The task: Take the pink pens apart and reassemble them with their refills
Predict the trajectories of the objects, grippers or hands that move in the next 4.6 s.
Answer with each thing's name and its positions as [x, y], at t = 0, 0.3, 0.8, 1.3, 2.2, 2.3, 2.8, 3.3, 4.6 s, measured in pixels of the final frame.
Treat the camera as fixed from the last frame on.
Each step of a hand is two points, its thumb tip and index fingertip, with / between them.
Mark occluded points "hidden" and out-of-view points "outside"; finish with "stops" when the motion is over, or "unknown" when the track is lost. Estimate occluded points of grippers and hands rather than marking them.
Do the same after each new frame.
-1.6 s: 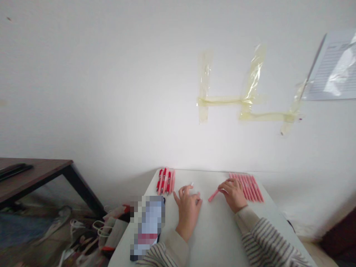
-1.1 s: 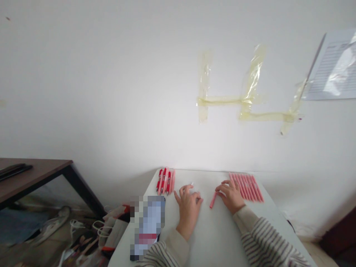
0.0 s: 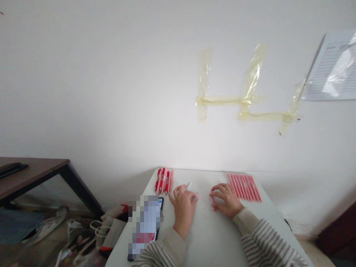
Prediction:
white pen refill: [189, 185] [190, 185] [190, 184] [189, 185] [189, 187] [189, 186] [192, 185] [205, 191] [206, 190]
pink pen grip section: hidden hidden hidden hidden [186, 193] [186, 193] [188, 192] [197, 194] [192, 193]
left hand: [196, 197]/[195, 198] [198, 197]/[197, 199] [200, 201]/[200, 200] [198, 201]/[198, 200] [185, 194]/[184, 193] [185, 193]/[184, 193] [187, 192]/[187, 193] [197, 195]/[199, 195] [192, 192]/[193, 193]
right hand: [213, 204]/[210, 197] [211, 198]/[210, 191] [212, 196]/[208, 192] [213, 196]/[208, 192] [212, 197]/[207, 194] [212, 197]/[207, 193] [213, 195]/[209, 190] [214, 193]/[211, 188] [219, 188]/[217, 188]

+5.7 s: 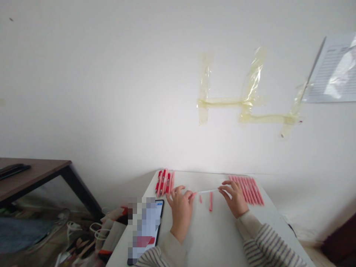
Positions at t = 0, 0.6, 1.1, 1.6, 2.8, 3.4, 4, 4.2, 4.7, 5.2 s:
white pen refill: [207, 192] [207, 192] [210, 191] [210, 192] [207, 196] [206, 195] [197, 193] stops
pink pen grip section: [193, 195] [193, 195] [188, 194] [185, 194] hidden hidden [183, 193] [183, 194] hidden hidden
left hand: [193, 195]/[193, 196] [193, 195]/[192, 196] [186, 194]/[186, 195] [185, 195]/[184, 195] [198, 201]/[199, 199] [197, 199]/[198, 200] [193, 203]/[194, 203] [194, 204]/[195, 204] [197, 202]/[197, 207] [197, 202]/[196, 206]
right hand: [221, 190]/[219, 189] [221, 190]/[218, 189] [220, 190]/[218, 189] [220, 191]/[218, 190] [218, 193]/[216, 192] [219, 192]/[215, 188] [216, 197]/[212, 192] stops

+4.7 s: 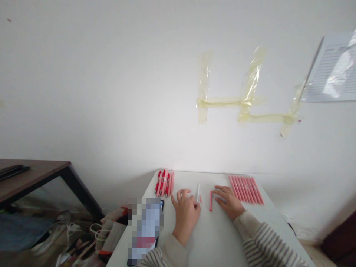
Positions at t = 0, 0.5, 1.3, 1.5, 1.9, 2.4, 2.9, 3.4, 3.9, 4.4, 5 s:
pink pen grip section: hidden hidden [186, 196] [186, 195] [190, 196] [203, 202] [206, 204] [205, 200] stops
left hand: [197, 202]/[197, 206] [197, 202]/[196, 206] [185, 199]/[184, 194] [184, 196]/[183, 197] [189, 197]/[189, 195] [204, 203]/[203, 203] [205, 206]/[205, 204] [203, 202]/[203, 199] [202, 200]/[203, 197] stops
right hand: [217, 198]/[211, 192] [217, 198]/[211, 192] [218, 198]/[214, 189] [218, 198]/[213, 189] [217, 196]/[213, 188] [211, 202]/[208, 197] [211, 202]/[209, 202] [213, 201]/[210, 200] [213, 201]/[209, 199] [212, 200]/[210, 198] [214, 196]/[211, 193]

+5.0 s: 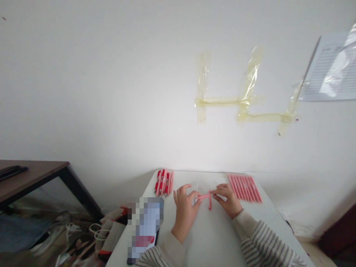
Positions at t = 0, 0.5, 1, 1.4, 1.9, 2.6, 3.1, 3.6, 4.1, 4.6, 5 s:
pink pen grip section: [204, 197] [189, 191] [183, 192] [184, 192] [184, 192] hidden hidden hidden hidden hidden hidden
left hand: [199, 200]/[200, 197] [187, 194]/[187, 194] [182, 197]/[180, 195] [182, 197]/[180, 195] [185, 197]/[183, 192] [205, 204]/[205, 202] [204, 203]/[206, 202] [204, 203]/[206, 202] [203, 203]/[205, 203] [194, 198]/[196, 198] [188, 199]/[190, 198]
right hand: [213, 195]/[210, 192] [214, 194]/[212, 194] [214, 193]/[212, 194] [214, 193]/[212, 195] [214, 193]/[211, 195] [211, 199]/[209, 198] [211, 201]/[208, 200] [211, 202]/[208, 201] [210, 204]/[207, 203] [215, 194]/[212, 194] [217, 193]/[215, 193]

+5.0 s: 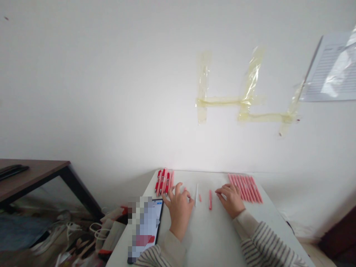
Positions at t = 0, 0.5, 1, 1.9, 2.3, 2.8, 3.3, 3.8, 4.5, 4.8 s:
left hand: [189, 199]/[190, 198] [189, 200]/[191, 199] [190, 199]/[191, 200] [186, 198]/[188, 195] [183, 195]/[182, 195] [182, 196]/[182, 195] [184, 194]/[182, 196] [187, 196]/[188, 192] [193, 196]/[191, 196] [191, 197]/[191, 196]
right hand: [218, 193]/[215, 194] [217, 194]/[215, 195] [216, 195]/[214, 196] [216, 195]/[213, 196] [220, 197]/[211, 190] [221, 198]/[211, 190] [221, 196]/[212, 190] [213, 188]/[208, 186] [201, 187]/[195, 187] [201, 187]/[196, 187]

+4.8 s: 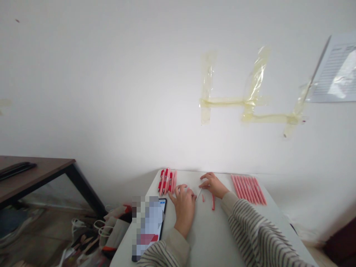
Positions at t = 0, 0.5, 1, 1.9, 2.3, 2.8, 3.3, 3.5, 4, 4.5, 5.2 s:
white pen refill: [199, 194] [198, 194] [202, 189] [209, 190] [206, 192] [207, 193] [206, 192] [206, 192] [207, 194] [207, 192] [211, 190]
left hand: [194, 197]/[194, 195] [192, 196]/[194, 197] [191, 197]/[193, 196] [191, 194]/[193, 194] [192, 192]/[194, 193] [191, 192]/[194, 193] [191, 192]/[194, 193] [192, 193]/[195, 193] [195, 194]/[198, 195] [193, 192]/[194, 189] [186, 194]/[185, 194]
right hand: [203, 187]/[199, 187] [203, 187]/[200, 188] [211, 183]/[208, 184] [218, 193]/[216, 192] [217, 193]/[214, 192] [218, 192]/[215, 192] [218, 192]/[215, 192] [218, 192]/[215, 192] [217, 194]/[214, 194] [217, 194]/[215, 194] [219, 192]/[217, 191]

